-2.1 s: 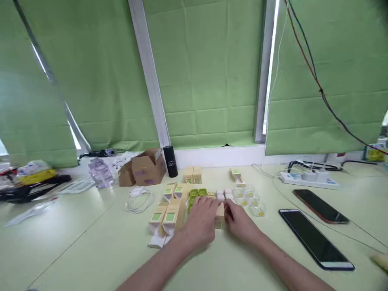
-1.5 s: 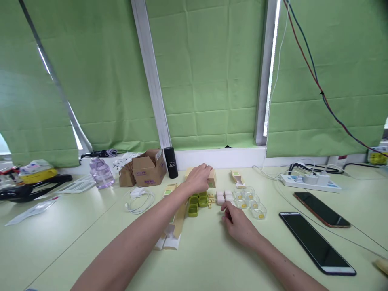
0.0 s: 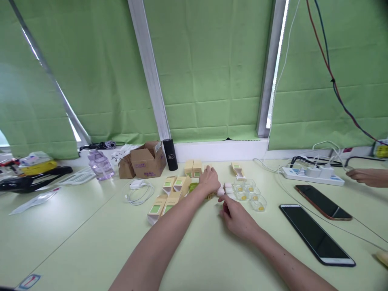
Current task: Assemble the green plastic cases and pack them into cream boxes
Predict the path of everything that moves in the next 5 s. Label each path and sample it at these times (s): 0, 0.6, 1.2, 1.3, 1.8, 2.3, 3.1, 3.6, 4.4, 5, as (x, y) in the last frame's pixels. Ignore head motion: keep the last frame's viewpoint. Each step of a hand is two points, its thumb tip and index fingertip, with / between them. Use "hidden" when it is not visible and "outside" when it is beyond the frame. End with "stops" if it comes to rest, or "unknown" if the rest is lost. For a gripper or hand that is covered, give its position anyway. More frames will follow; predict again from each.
green plastic case: (192, 203) (192, 203) (192, 203) (192, 203) (192, 203) (193, 202) (205, 206) (215, 208) (216, 202) (215, 200)
right hand: (224, 212)/(219, 204) (225, 213)/(219, 204) (225, 212)/(219, 204) (225, 212)/(219, 204) (225, 213)/(218, 207) (225, 213)/(218, 208) (225, 214)/(217, 207) (221, 214)/(215, 202) (222, 207)/(220, 191) (221, 205)/(220, 190)

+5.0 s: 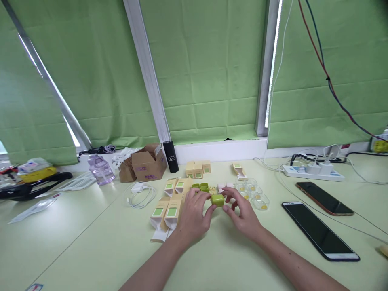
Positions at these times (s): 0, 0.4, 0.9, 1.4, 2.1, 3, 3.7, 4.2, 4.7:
green plastic case: (218, 200) (218, 201) (218, 200) (219, 200) (207, 194) (206, 194) (210, 197) (213, 200) (214, 200)
left hand: (214, 205)/(214, 200) (214, 203)/(212, 206) (210, 203)/(213, 210) (211, 209)/(215, 195) (209, 202)/(207, 187) (210, 199)/(203, 188) (214, 203)/(209, 190) (217, 208)/(212, 193) (217, 208)/(213, 194)
right hand: (224, 205)/(222, 191) (224, 211)/(218, 195) (223, 208)/(219, 195) (222, 207)/(221, 196) (223, 208)/(217, 200) (215, 211)/(211, 207) (226, 195)/(223, 195) (229, 192)/(227, 200) (228, 193)/(226, 199)

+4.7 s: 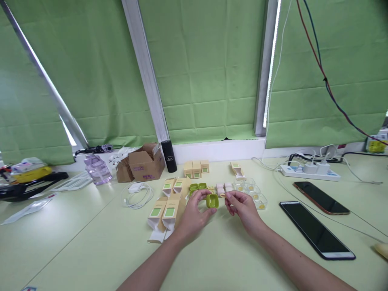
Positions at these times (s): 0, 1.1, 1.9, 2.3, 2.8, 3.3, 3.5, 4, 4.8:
green plastic case: (212, 200) (215, 205) (215, 207) (216, 208) (215, 206) (215, 205) stops
small yellow loop: (222, 196) (217, 205) hidden hidden hidden hidden hidden (212, 201) (212, 202)
left hand: (215, 208)/(211, 194) (220, 214)/(216, 199) (220, 219)/(218, 201) (220, 219)/(219, 202) (220, 216)/(218, 199) (220, 215)/(216, 198) (216, 207)/(213, 194) (212, 201)/(213, 205) (212, 202)/(212, 208)
right hand: (226, 193)/(224, 199) (223, 205)/(216, 203) (223, 206)/(218, 208) (223, 206)/(218, 211) (224, 209)/(215, 206) (223, 211)/(214, 195) (224, 209)/(217, 193) (224, 208)/(217, 195) (225, 209)/(216, 196)

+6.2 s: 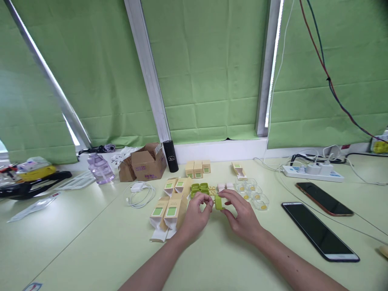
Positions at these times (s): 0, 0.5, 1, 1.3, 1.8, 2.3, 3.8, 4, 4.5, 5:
left hand: (213, 201)/(213, 206) (213, 201)/(213, 206) (213, 201)/(212, 207) (212, 201)/(212, 207) (212, 201)/(212, 207) (212, 201)/(211, 207) (215, 211)/(215, 196) stops
right hand: (226, 208)/(218, 196) (226, 208)/(219, 196) (226, 208)/(219, 196) (226, 208)/(219, 196) (227, 209)/(219, 196) (226, 208)/(220, 195) (225, 208)/(215, 204) (225, 208)/(216, 205) (225, 208)/(215, 206) (225, 208)/(215, 203)

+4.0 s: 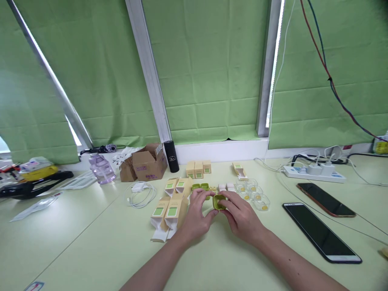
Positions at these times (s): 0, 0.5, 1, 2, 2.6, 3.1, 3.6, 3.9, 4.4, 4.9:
green plastic case: (219, 202) (219, 202) (219, 201) (220, 198) (218, 202) (209, 193) stops
small yellow loop: hidden hidden hidden (218, 204) (214, 206) (203, 193) (202, 196) (202, 196) (200, 197) hidden
left hand: (216, 211)/(216, 196) (216, 210)/(216, 196) (217, 209)/(216, 196) (212, 203)/(213, 193) (213, 208)/(219, 196) (209, 199)/(207, 185) (212, 201)/(206, 187) (211, 202)/(207, 188) stops
right hand: (226, 208)/(217, 205) (226, 208)/(216, 207) (226, 208)/(216, 203) (227, 200)/(222, 201) (224, 203)/(220, 206) (236, 194)/(232, 190) (238, 200)/(232, 195) (240, 200)/(233, 198) (230, 192)/(228, 190) (231, 196)/(228, 191)

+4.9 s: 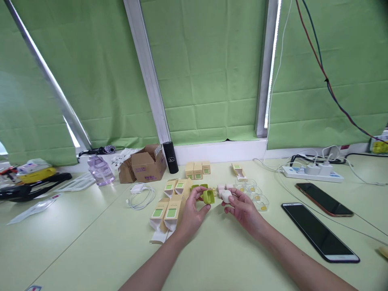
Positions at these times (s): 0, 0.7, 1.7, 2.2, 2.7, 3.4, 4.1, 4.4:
green plastic case: (209, 196) (211, 199) (213, 201) (214, 202) (215, 203) (216, 204) stops
white plastic insert: (226, 196) (226, 200) (222, 200) stops
left hand: (211, 205)/(207, 191) (210, 208)/(210, 193) (211, 211)/(213, 195) (212, 211)/(215, 196) (212, 212)/(215, 197) (213, 212)/(216, 197) (214, 212)/(216, 198) (216, 209)/(217, 195)
right hand: (230, 197)/(228, 192) (222, 201)/(222, 199) (223, 203)/(222, 196) (222, 203)/(219, 199) (222, 203)/(219, 204) (222, 203)/(219, 205) (222, 202)/(218, 198) (223, 200)/(218, 195)

